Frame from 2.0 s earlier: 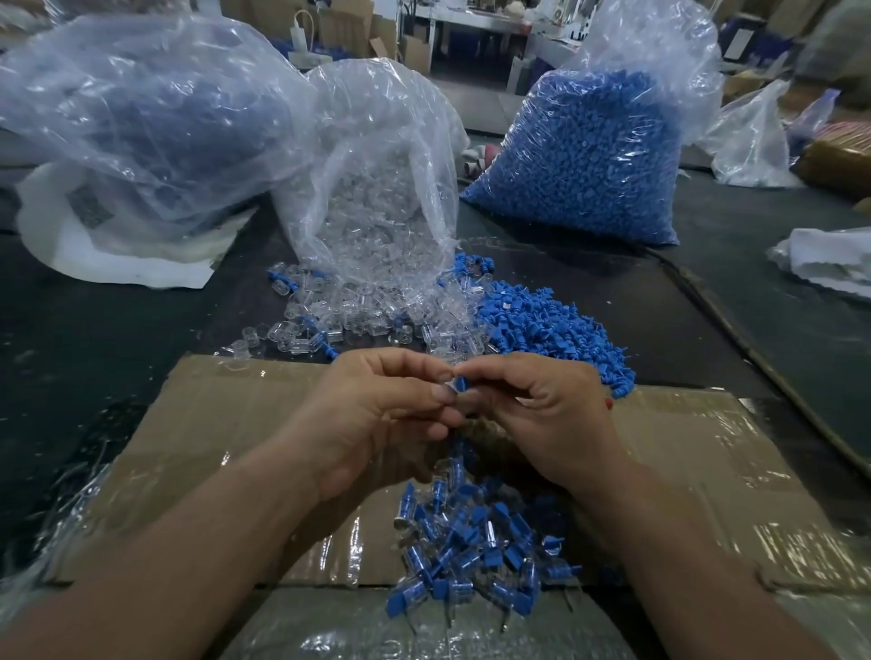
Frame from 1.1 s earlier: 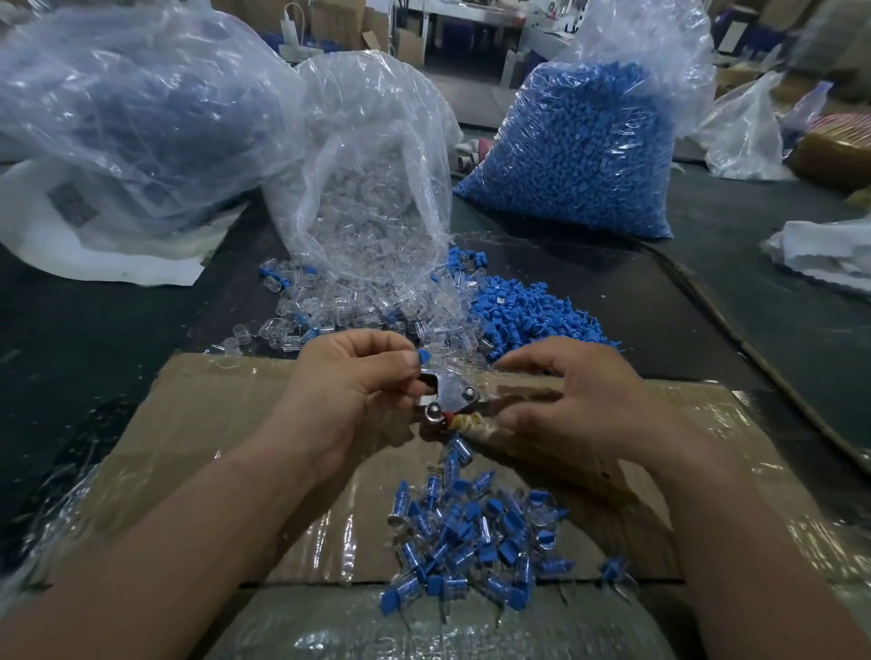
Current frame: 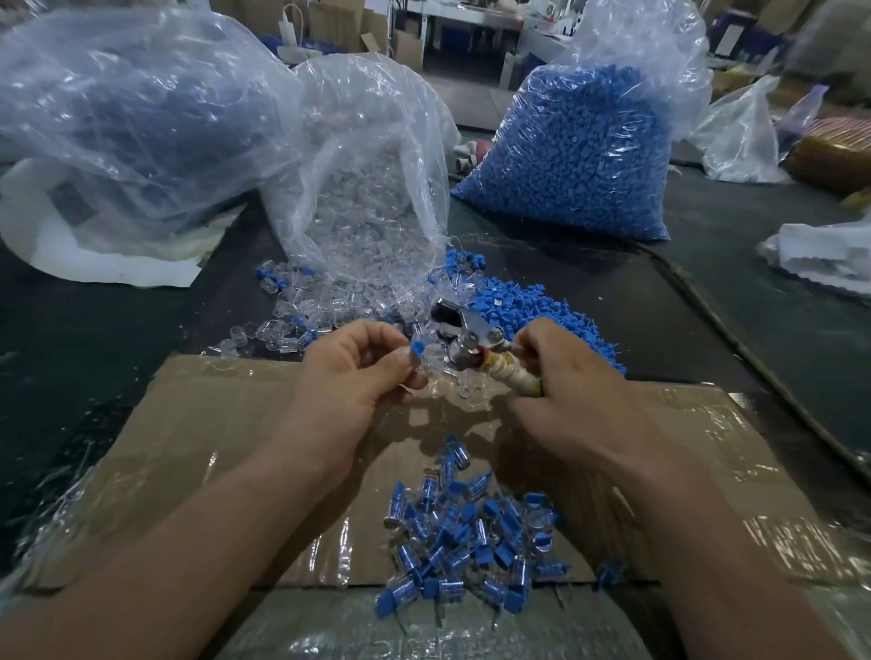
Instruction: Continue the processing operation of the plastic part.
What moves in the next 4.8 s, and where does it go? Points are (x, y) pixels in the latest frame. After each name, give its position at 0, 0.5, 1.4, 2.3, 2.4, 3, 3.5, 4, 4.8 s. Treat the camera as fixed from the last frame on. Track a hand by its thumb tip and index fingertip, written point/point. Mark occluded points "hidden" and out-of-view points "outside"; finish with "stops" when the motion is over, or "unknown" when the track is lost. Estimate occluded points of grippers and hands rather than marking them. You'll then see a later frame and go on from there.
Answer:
metal pliers with yellow taped handle: (497, 358) (476, 367) (480, 367) (517, 370) (526, 373) (512, 401) (497, 400) (606, 397) (606, 397)
left hand: (413, 356)/(414, 349) (413, 353)/(418, 343) (409, 352)/(410, 343) (370, 341)/(375, 331) (364, 343)/(366, 318) (356, 349)/(381, 330) (411, 371)/(424, 327) (415, 357)/(410, 355) (422, 367)/(431, 352)
right hand: (500, 390)/(511, 367) (474, 403)/(487, 378) (475, 397)/(483, 372) (495, 408)/(541, 374) (502, 413)/(550, 377) (500, 455)/(521, 386) (478, 453)/(494, 379) (551, 332)/(547, 332) (515, 335)/(519, 331)

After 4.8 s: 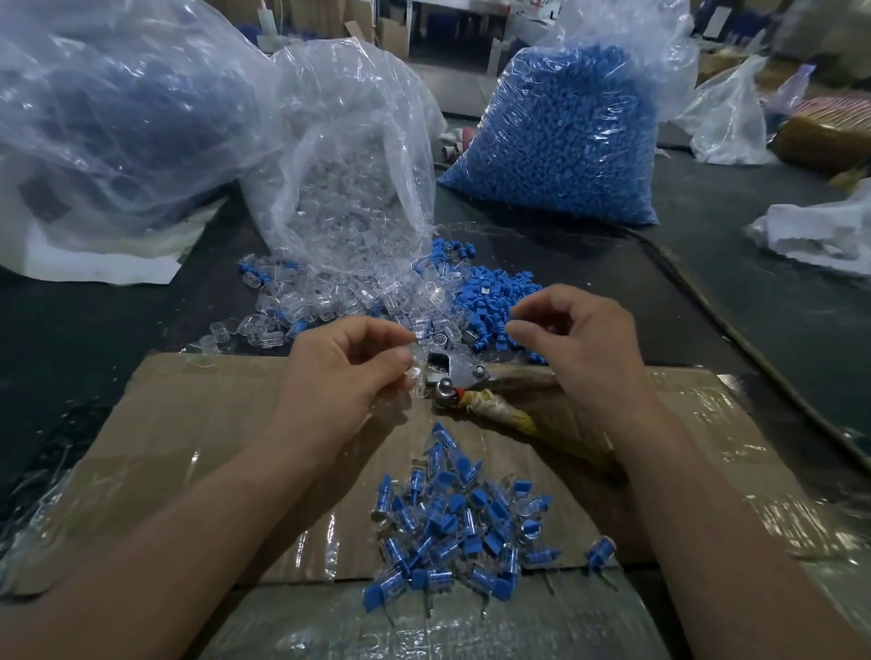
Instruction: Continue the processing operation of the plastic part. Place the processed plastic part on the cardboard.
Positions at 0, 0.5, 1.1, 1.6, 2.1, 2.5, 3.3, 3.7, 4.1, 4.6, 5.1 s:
metal pliers with yellow taped handle: (497, 396) (497, 396) (497, 396) (497, 396) (497, 396) (497, 396) (491, 396) (494, 357) (485, 337) (470, 354) (467, 359)
blue and clear plastic part: (415, 352) (428, 353) (436, 359) (430, 362) (437, 362) (436, 373) (416, 353) (401, 338) (403, 330) stops
left hand: (408, 357)/(416, 341) (428, 362)/(435, 338) (432, 369)/(444, 358) (430, 374)/(434, 359) (423, 380)/(438, 362) (431, 387)/(435, 375) (409, 368)/(410, 354) (398, 351)/(397, 340) (400, 345)/(399, 329) (398, 337)/(396, 325) (396, 341)/(397, 333)
right hand: (502, 322)/(505, 318) (431, 360)/(425, 348) (419, 381)/(415, 345) (414, 387)/(412, 342) (433, 370)/(432, 318) (423, 389)/(418, 345) (498, 455)/(485, 362) (504, 388)/(508, 378) (493, 378)/(497, 351) (465, 393)/(467, 361) (463, 394)/(462, 370)

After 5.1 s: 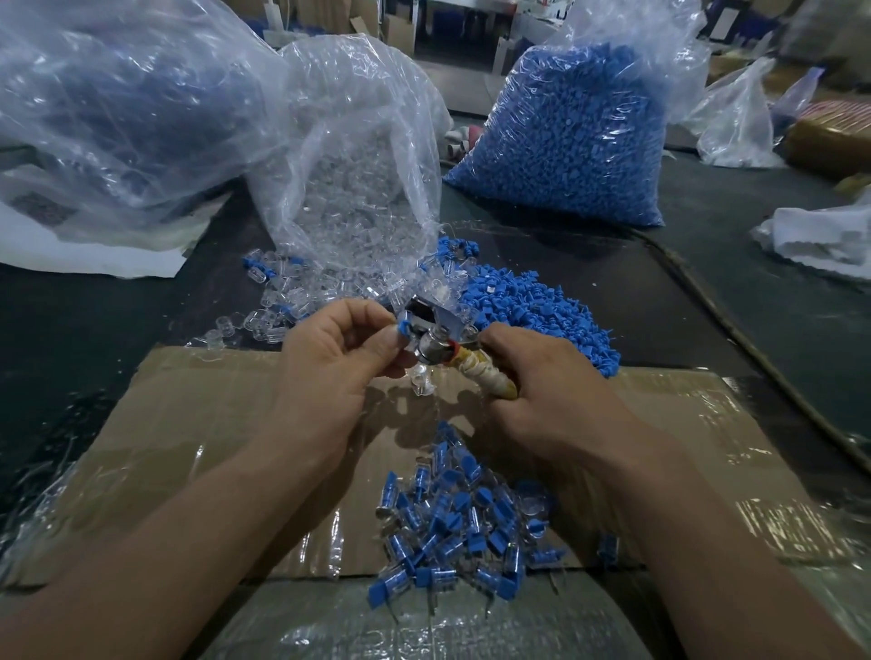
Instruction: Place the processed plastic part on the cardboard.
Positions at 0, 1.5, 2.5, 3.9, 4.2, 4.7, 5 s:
metal pliers with yellow taped handle: (474, 358) (493, 385) (481, 398) (445, 401) stops
left hand: (403, 339)/(404, 331) (449, 395)/(446, 397) (391, 337)/(395, 341) (426, 363)/(440, 339) (425, 356)/(435, 336) (444, 368)/(457, 351) (440, 367)/(449, 348)
right hand: (468, 393)/(467, 369) (480, 438)/(478, 369) (474, 447)/(470, 368) (514, 309)/(496, 310) (467, 332)/(453, 324) (433, 368)/(435, 357) (429, 376)/(438, 325)

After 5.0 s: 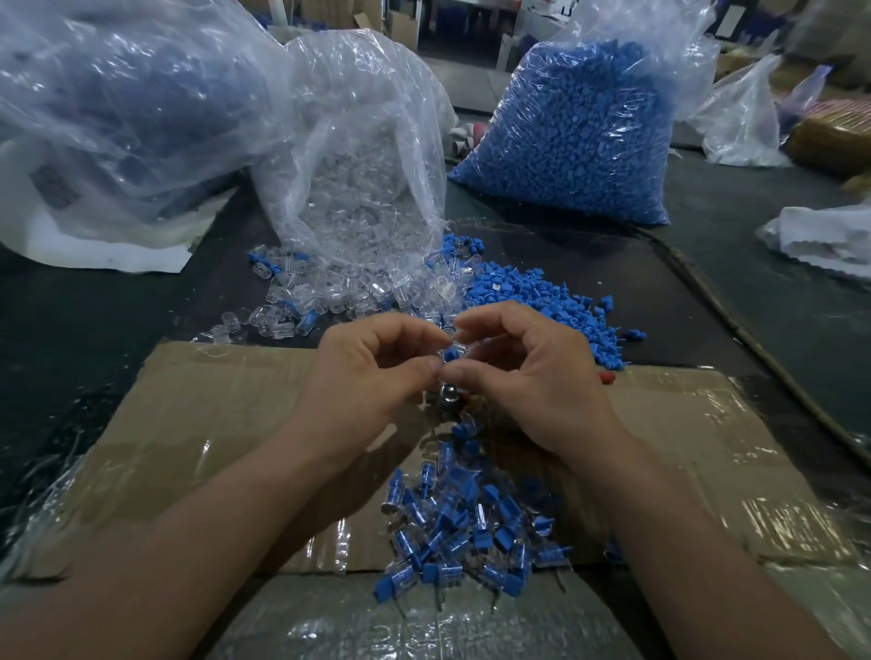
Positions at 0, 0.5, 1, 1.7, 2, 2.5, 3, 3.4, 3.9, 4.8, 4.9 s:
metal pliers with yellow taped handle: (453, 396) (453, 396) (453, 396) (453, 396) (498, 400) (499, 350) (485, 346) (481, 355) (475, 356) (490, 381) (491, 381)
blue and clear plastic part: (449, 354) (448, 361) (456, 363) (442, 355) (437, 350) (415, 327) (416, 325) (415, 327) (410, 327) (489, 463) (490, 465)
left hand: (447, 364)/(456, 345) (448, 373)/(453, 359) (449, 378)/(457, 361) (436, 372)/(438, 359) (432, 367)/(434, 354) (410, 343)/(409, 330) (413, 335)/(411, 324) (413, 342)/(412, 330) (412, 334)/(413, 328) (484, 462)/(494, 451) (480, 439)/(484, 431)
right hand: (437, 372)/(445, 321) (435, 383)/(429, 336) (444, 380)/(440, 329) (506, 363)/(513, 306) (508, 458)/(492, 364) (510, 383)/(511, 367) (482, 385)/(493, 354) (477, 390)/(480, 365) (473, 390)/(475, 369) (479, 418)/(477, 352) (474, 428)/(477, 348)

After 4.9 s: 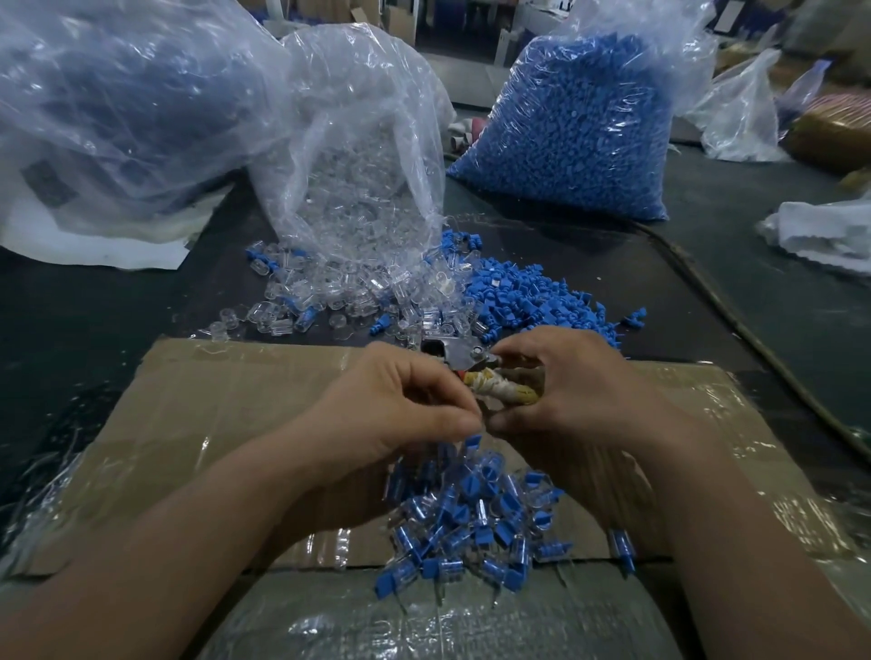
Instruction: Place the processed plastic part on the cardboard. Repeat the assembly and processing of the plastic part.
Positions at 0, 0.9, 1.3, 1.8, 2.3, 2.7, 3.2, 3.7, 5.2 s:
metal pliers with yellow taped handle: (490, 378) (473, 397) stops
left hand: (479, 437)/(484, 428) (395, 333)/(410, 307) (394, 338)/(411, 312) (401, 350)/(414, 318) (408, 353)/(415, 314) (408, 350)/(413, 343) (388, 335)/(399, 309) (390, 339)/(403, 319) (424, 342)/(430, 329)
right hand: (474, 425)/(476, 345) (481, 412)/(463, 357) (478, 397)/(464, 358) (468, 396)/(467, 362) (469, 393)/(466, 359) (469, 394)/(467, 358) (468, 391)/(468, 359) (470, 392)/(467, 359) (508, 330)/(515, 322)

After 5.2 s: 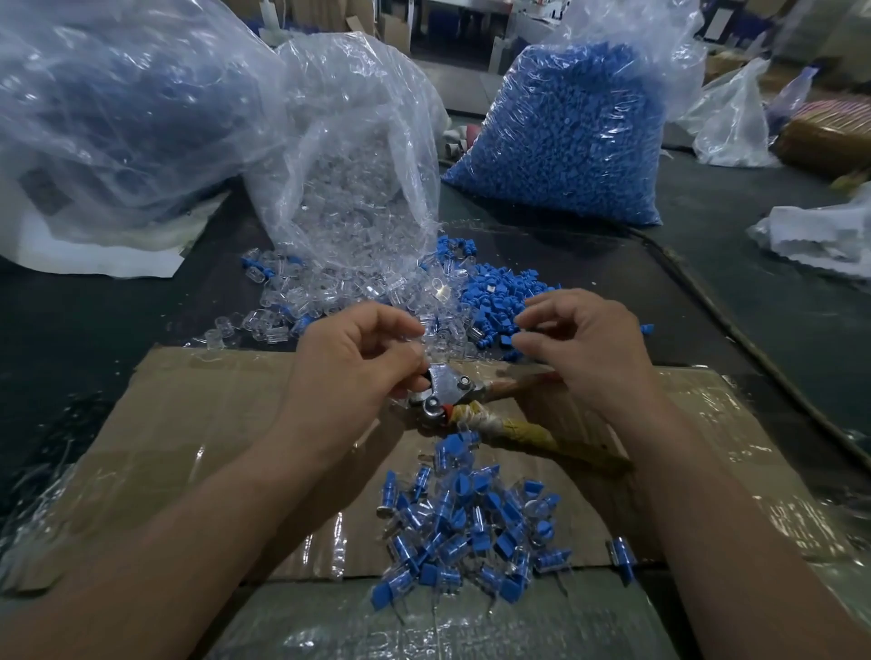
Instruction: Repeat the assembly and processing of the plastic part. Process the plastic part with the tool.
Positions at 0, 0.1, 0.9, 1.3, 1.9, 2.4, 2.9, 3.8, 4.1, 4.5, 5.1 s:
metal pliers with yellow taped handle: (497, 411) (497, 411) (497, 411) (497, 411) (497, 411) (497, 411) (497, 411) (497, 411) (487, 407) (485, 396) (491, 329)
blue and clear plastic part: (423, 343) (430, 343) (440, 352) (443, 358) (452, 356) (445, 358) (450, 362) (437, 353) (429, 343) (415, 335) (402, 319)
left hand: (422, 348)/(427, 335) (426, 350)/(432, 335) (446, 369)/(452, 339) (445, 373)/(458, 346) (449, 371)/(456, 351) (448, 368)/(451, 350) (422, 368)/(455, 359) (430, 365)/(439, 357) (422, 356)/(423, 347) (410, 349)/(412, 336) (400, 329)/(399, 318)
right hand: (504, 336)/(512, 327) (487, 349)/(500, 331) (436, 368)/(438, 348) (434, 370)/(442, 356) (439, 372)/(445, 339) (434, 379)/(431, 320) (444, 371)/(443, 325) (490, 358)/(486, 332) (509, 457)/(488, 373) (494, 425)/(491, 383) (508, 373)/(508, 330)

